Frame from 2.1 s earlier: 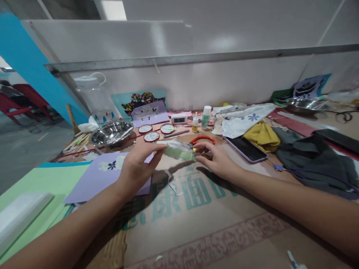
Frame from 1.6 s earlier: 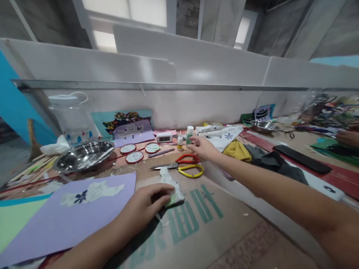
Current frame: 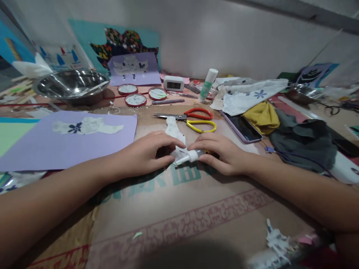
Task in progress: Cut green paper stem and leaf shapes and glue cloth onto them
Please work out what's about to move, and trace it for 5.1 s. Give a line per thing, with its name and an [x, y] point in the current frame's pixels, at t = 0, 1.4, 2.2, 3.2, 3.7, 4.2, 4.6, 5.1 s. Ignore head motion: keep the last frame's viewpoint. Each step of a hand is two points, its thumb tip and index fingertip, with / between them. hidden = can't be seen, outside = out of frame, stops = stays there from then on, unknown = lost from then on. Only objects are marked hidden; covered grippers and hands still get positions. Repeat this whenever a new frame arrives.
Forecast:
green paper leaf with white cloth: [176, 140] [176, 139] [177, 140] [176, 139] [176, 136] [177, 137] [185, 146] [184, 140]
small white glue bottle with nozzle: [192, 156] [193, 150] [207, 139] [196, 145] [198, 153] [228, 121] [216, 139] [220, 136]
left hand: [176, 156]/[185, 149] [176, 149]/[182, 137] [177, 149]/[182, 138] [177, 148]/[182, 136] [177, 142]/[178, 131] [176, 145]/[181, 132] [183, 152]/[189, 137] [184, 151]/[178, 158]
right hand: [199, 158]/[188, 154] [197, 152]/[188, 147] [217, 139]/[201, 134] [203, 143]/[192, 143] [206, 150]/[194, 151] [204, 129]/[211, 130] [193, 153]/[205, 147] [193, 153]/[202, 147]

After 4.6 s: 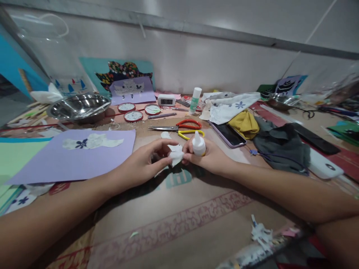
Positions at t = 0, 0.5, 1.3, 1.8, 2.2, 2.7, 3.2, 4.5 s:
left hand: [173, 158]/[178, 145] [174, 157]/[170, 163] [171, 155]/[171, 159] [174, 156]/[170, 164] [172, 157]/[173, 161] [175, 157]/[177, 158] [175, 157]/[175, 160] [175, 156]/[171, 163]

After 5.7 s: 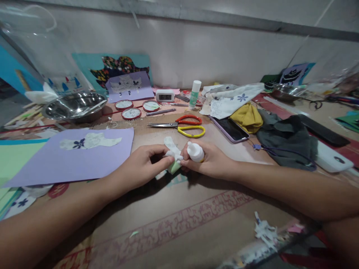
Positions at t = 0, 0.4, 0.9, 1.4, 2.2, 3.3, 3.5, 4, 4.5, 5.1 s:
green paper leaf with white cloth: [174, 156] [173, 155] [173, 150] [187, 170] [175, 149] [172, 149] [171, 146] [172, 159] [174, 162] [178, 148]
small white glue bottle with nozzle: [195, 152] [196, 150] [199, 146] [210, 111] [181, 101] stops
left hand: [176, 157]/[169, 169] [178, 160]/[175, 167] [171, 149]/[168, 151] [182, 187]/[189, 178] [169, 152]/[173, 148] [168, 152]/[168, 128] [169, 157]/[170, 131] [172, 151]/[170, 131] [176, 155]/[174, 167] [180, 156]/[179, 164]
right hand: [179, 163]/[186, 160] [180, 162]/[187, 158] [181, 157]/[189, 154] [194, 116]/[194, 122] [184, 103]/[187, 96] [178, 176]/[176, 166] [180, 157]/[180, 159] [183, 137]/[188, 139] [193, 137]/[189, 137] [185, 138]/[185, 142]

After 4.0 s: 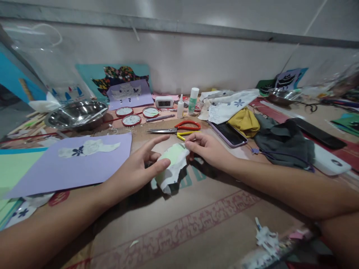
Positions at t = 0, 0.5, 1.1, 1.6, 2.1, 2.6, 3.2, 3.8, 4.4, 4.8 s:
green paper leaf with white cloth: [171, 166] [173, 168] [177, 155] [175, 156] [175, 155] [180, 148] [184, 142] [187, 143] stops
left hand: [171, 158]/[169, 137] [175, 162]/[173, 173] [179, 163]/[178, 170] [172, 154]/[167, 167] [169, 156]/[165, 171] [169, 153]/[163, 171] [169, 154]/[165, 165] [165, 158]/[172, 155] [166, 155]/[172, 152] [171, 159]/[171, 152]
right hand: [182, 144]/[186, 146] [191, 144]/[188, 144] [184, 145]/[184, 148] [181, 149]/[184, 150] [182, 148]/[182, 149] [192, 135]/[190, 139] [200, 127]/[197, 130] [192, 131]/[191, 135] stops

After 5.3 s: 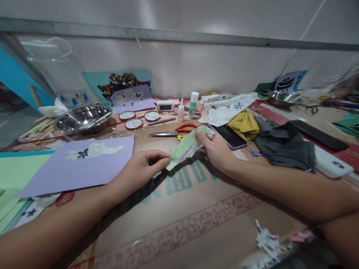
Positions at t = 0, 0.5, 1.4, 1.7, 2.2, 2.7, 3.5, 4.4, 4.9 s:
green paper leaf with white cloth: [188, 146] [178, 163] [177, 163] [177, 162] [176, 162] [178, 164] [180, 161] [178, 155] [180, 157]
left hand: [172, 160]/[172, 164] [173, 164]/[171, 171] [170, 164]/[166, 177] [173, 165]/[165, 176] [172, 163]/[163, 175] [172, 165]/[168, 174] [175, 165]/[171, 171] [174, 163]/[169, 171] [175, 168]/[173, 171]
right hand: [195, 131]/[193, 138] [183, 149]/[185, 154] [182, 151]/[185, 156] [182, 151]/[185, 153] [182, 151]/[184, 153] [183, 146]/[186, 152] [180, 157]/[183, 160] [179, 157]/[180, 158] [183, 148]/[187, 154]

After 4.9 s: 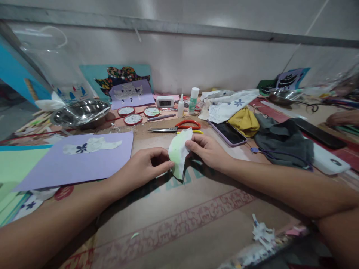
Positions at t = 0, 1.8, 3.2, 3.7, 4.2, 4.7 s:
green paper leaf with white cloth: [179, 152] [165, 143] [144, 92] [149, 145] stops
scissors with red and yellow handles: [179, 129] [178, 130] [183, 143] [187, 136] [183, 144] [186, 140]
left hand: [175, 164]/[172, 166] [166, 153]/[167, 138] [139, 101]/[141, 100] [148, 110]/[147, 122] [144, 104]/[145, 112] [147, 129]/[150, 122]
right hand: [182, 143]/[186, 150] [183, 135]/[175, 132] [170, 154]/[169, 143] [179, 140]/[172, 135] [170, 152]/[168, 142] [173, 144]/[173, 134]

